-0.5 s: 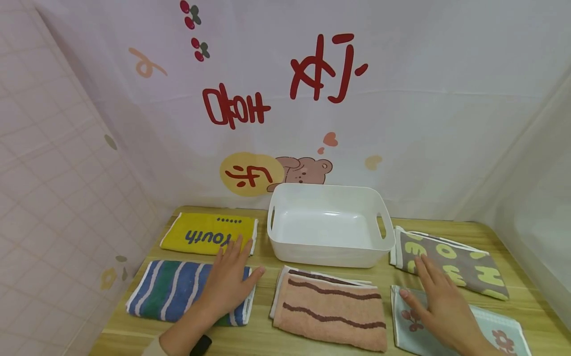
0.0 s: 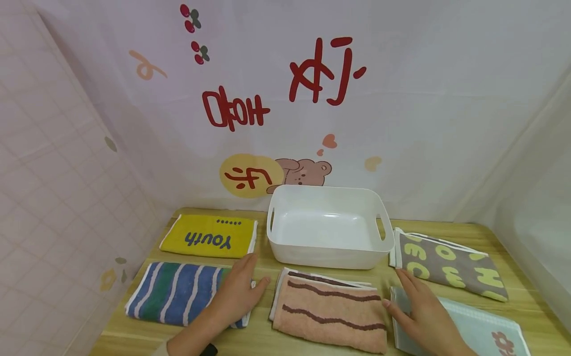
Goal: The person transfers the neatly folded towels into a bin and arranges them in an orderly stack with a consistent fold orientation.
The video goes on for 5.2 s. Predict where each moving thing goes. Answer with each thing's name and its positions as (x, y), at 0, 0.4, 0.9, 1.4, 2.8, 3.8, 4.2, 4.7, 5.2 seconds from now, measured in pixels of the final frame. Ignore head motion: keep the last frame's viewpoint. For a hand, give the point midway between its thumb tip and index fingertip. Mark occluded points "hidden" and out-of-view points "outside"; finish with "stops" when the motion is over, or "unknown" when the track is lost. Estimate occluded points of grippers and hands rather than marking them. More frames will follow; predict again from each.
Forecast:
peach towel with brown wavy stripes: (329, 311) (329, 311) (329, 311) (330, 311) (331, 311) (331, 307) (332, 300) (334, 285) (334, 264)
left hand: (263, 265) (274, 275) (281, 301) (290, 302) (290, 302) (288, 300) (286, 290) (284, 273) (284, 250)
right hand: (391, 287) (379, 296) (376, 301) (373, 298) (365, 305) (374, 304) (379, 295) (385, 279) (382, 255)

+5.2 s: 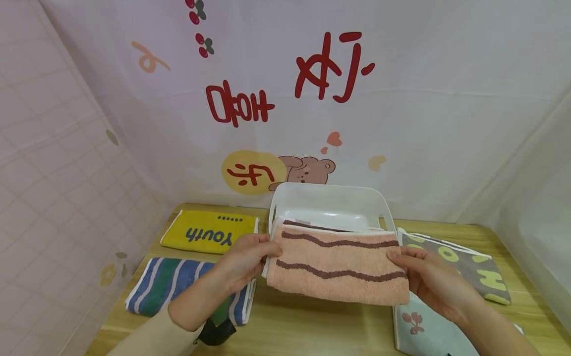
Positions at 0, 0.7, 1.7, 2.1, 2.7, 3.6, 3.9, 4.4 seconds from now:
peach towel with brown wavy stripes: (337, 264) (337, 227) (334, 213) (332, 218) (328, 226) (328, 232) stops
left hand: (287, 249) (291, 215) (292, 207) (293, 205) (292, 214) (292, 220) (294, 214) (295, 198)
right hand: (385, 256) (385, 219) (372, 205) (369, 214) (369, 223) (368, 229) (367, 220) (368, 209)

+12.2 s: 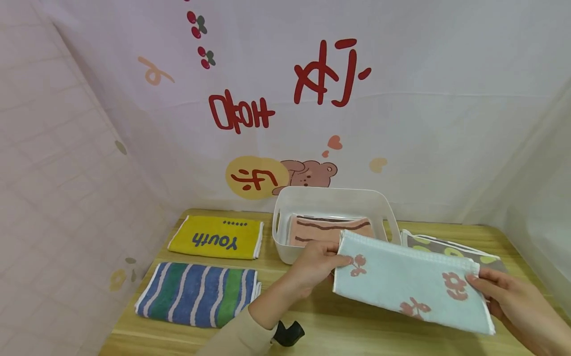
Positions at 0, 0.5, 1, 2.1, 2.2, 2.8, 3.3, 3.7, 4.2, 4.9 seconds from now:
light blue towel with pink flowers: (410, 282) (390, 263) (369, 243) (342, 215) (341, 215) (338, 219) (336, 228) (334, 230) stops
left hand: (357, 260) (337, 243) (319, 229) (300, 207) (300, 208) (299, 211) (295, 214) (299, 218) (301, 225) (301, 218)
right hand: (463, 276) (440, 258) (419, 232) (389, 205) (388, 205) (382, 211) (381, 218) (377, 220) (373, 228) (370, 213)

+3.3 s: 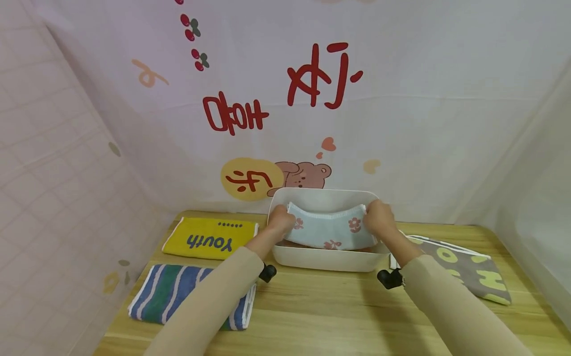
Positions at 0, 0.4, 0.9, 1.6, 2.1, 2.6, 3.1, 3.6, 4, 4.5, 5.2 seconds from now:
left hand: (289, 215) (293, 219) (296, 226) (295, 219) (289, 203) (281, 204) (259, 208) (230, 216) (199, 221) (160, 236) (147, 266)
right hand: (374, 218) (370, 221) (366, 228) (364, 214) (366, 205) (367, 206) (362, 206) (351, 214) (330, 225) (285, 250) (256, 267)

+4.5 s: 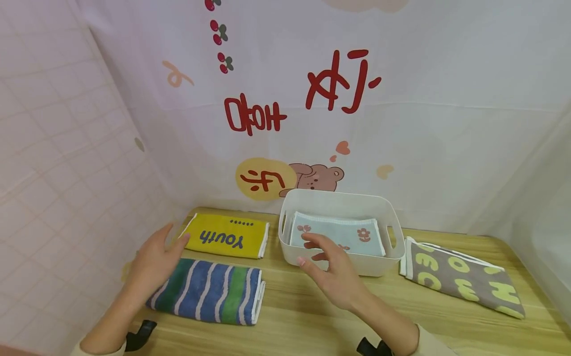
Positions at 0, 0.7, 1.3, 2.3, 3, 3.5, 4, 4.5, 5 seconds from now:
blue and green striped towel: (207, 292) (207, 292) (205, 289) (203, 288) (203, 289) (205, 284) (206, 278) (213, 271) (228, 262)
left hand: (178, 230) (162, 258) (164, 265) (170, 273) (176, 272) (174, 267) (172, 263) (179, 257) (192, 247)
right hand: (299, 249) (269, 264) (260, 273) (244, 292) (242, 295) (248, 290) (252, 281) (264, 273) (280, 261)

